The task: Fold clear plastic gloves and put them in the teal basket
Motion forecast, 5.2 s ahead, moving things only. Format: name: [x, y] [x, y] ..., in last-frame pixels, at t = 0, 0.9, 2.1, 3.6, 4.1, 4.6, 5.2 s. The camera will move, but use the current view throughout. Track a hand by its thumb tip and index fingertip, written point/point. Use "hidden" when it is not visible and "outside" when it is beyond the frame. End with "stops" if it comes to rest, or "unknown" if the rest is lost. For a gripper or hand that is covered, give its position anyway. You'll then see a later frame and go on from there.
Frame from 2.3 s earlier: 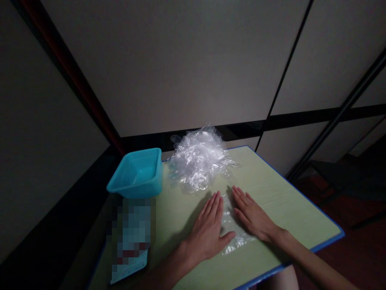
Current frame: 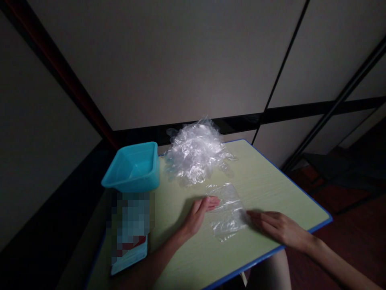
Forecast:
clear plastic glove: [227, 212] [225, 210] [222, 196] [220, 193] [225, 194] stops
left hand: [210, 195]/[219, 200] [210, 196]/[219, 201] [203, 195]/[204, 199] [198, 192]/[197, 190] [239, 214]/[228, 187] [229, 207]/[220, 185] [219, 205]/[210, 184]
right hand: [260, 226]/[248, 225] [259, 226]/[247, 224] [237, 196]/[241, 202] [226, 207]/[224, 184] [226, 205]/[223, 184] [226, 205]/[224, 184] [226, 205]/[226, 185]

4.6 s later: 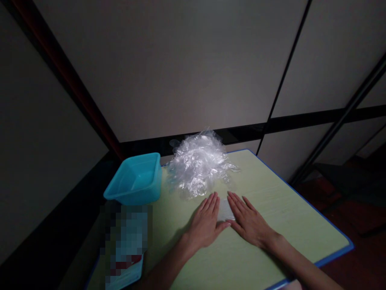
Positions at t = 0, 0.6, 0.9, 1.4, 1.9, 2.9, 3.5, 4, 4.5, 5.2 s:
clear plastic glove: [224, 210] [224, 210] [221, 215] [223, 229] [221, 222] [224, 224] [222, 222] [221, 221] [223, 222] [221, 213]
left hand: [231, 224]/[223, 199] [221, 221]/[213, 197] [217, 227]/[211, 198] [209, 230]/[212, 206] [231, 282]/[235, 239] [214, 239]/[216, 212] [225, 267]/[227, 238] [224, 263]/[226, 242] [217, 239]/[226, 238] [212, 220]/[216, 217]
right hand: [229, 222]/[227, 198] [229, 222]/[229, 199] [236, 201]/[232, 191] [252, 236]/[246, 231] [255, 246]/[241, 236] [253, 251]/[240, 237] [247, 238]/[247, 242] [242, 237]/[247, 243] [245, 242]/[239, 242] [228, 213]/[233, 218]

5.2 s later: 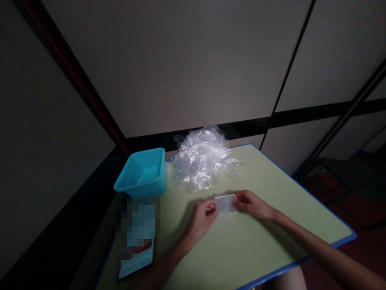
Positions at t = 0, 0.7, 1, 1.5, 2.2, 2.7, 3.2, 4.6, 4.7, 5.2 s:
clear plastic glove: [225, 204] [225, 201] [222, 204] [222, 204] [222, 204] [222, 204] [222, 204] [225, 199] [225, 200] [228, 193]
left hand: [217, 211]/[220, 208] [213, 202]/[211, 190] [228, 218]/[225, 198] [227, 226]/[224, 200] [219, 215]/[222, 198] [215, 209]/[220, 199] [226, 213]/[223, 195] [223, 212]/[225, 206] [224, 214]/[226, 205] [222, 196]/[225, 200]
right hand: [232, 204]/[237, 208] [236, 199]/[233, 190] [224, 214]/[220, 194] stops

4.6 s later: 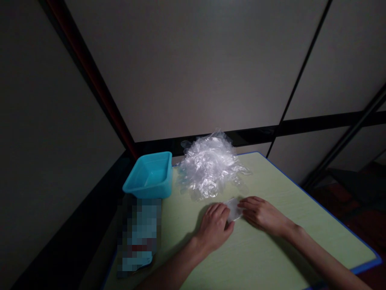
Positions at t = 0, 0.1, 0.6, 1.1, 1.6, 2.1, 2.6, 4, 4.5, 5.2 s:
clear plastic glove: [234, 209] [234, 210] [238, 204] [235, 197] [225, 189] [172, 159] [152, 180] [148, 185] [154, 185] [154, 185]
left hand: [232, 224]/[234, 217] [233, 226]/[235, 216] [231, 206]/[233, 210] [235, 208]/[238, 213] [229, 201]/[234, 205] [179, 197]/[172, 177] [186, 212]/[178, 189] [183, 212]/[171, 189] [184, 209]/[171, 187] [187, 202]/[188, 181]
right hand: [245, 214]/[243, 218] [245, 215]/[242, 217] [242, 198]/[244, 183] [243, 195]/[243, 175] [232, 186]/[233, 164] [176, 157]/[176, 144] [160, 178]/[149, 176] [148, 185]/[150, 184] [156, 174]/[150, 178] [217, 176]/[222, 172]

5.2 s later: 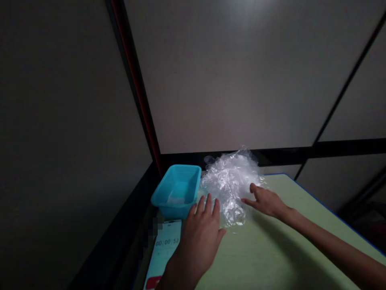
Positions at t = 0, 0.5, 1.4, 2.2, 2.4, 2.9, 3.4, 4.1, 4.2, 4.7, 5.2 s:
clear plastic glove: hidden [244, 208] [295, 280] [308, 289] [308, 289] [308, 289] outside outside outside outside outside
left hand: [220, 230]/[219, 202] [253, 233]/[254, 238] [264, 236]/[255, 240] [243, 220]/[233, 212] [241, 223]/[235, 212] [266, 273]/[263, 244] [261, 268]/[262, 240] [261, 257]/[259, 251] [259, 265]/[258, 252] [269, 261]/[269, 238] [274, 267]/[266, 235]
right hand: [245, 198]/[250, 194] [248, 200]/[252, 201] [310, 240]/[316, 246] [325, 270]/[301, 238] [330, 259]/[313, 233] [277, 253]/[268, 222] [273, 253]/[268, 224] unknown

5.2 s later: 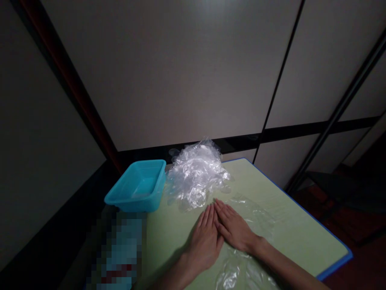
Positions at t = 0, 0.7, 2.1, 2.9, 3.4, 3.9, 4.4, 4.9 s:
clear plastic glove: [242, 250] [242, 250] [242, 250] [242, 250] [242, 250] [242, 250] [238, 242] [240, 235]
left hand: [223, 235]/[220, 212] [221, 231]/[215, 209] [228, 260]/[217, 221] outside outside [207, 219]/[212, 213] [221, 200]/[220, 193] unknown
right hand: [216, 225]/[212, 206] [236, 205]/[234, 191] [248, 211]/[246, 193] [236, 231]/[231, 207] [250, 205]/[244, 190] [259, 209]/[253, 206] [238, 191]/[237, 188] [241, 184]/[243, 185]

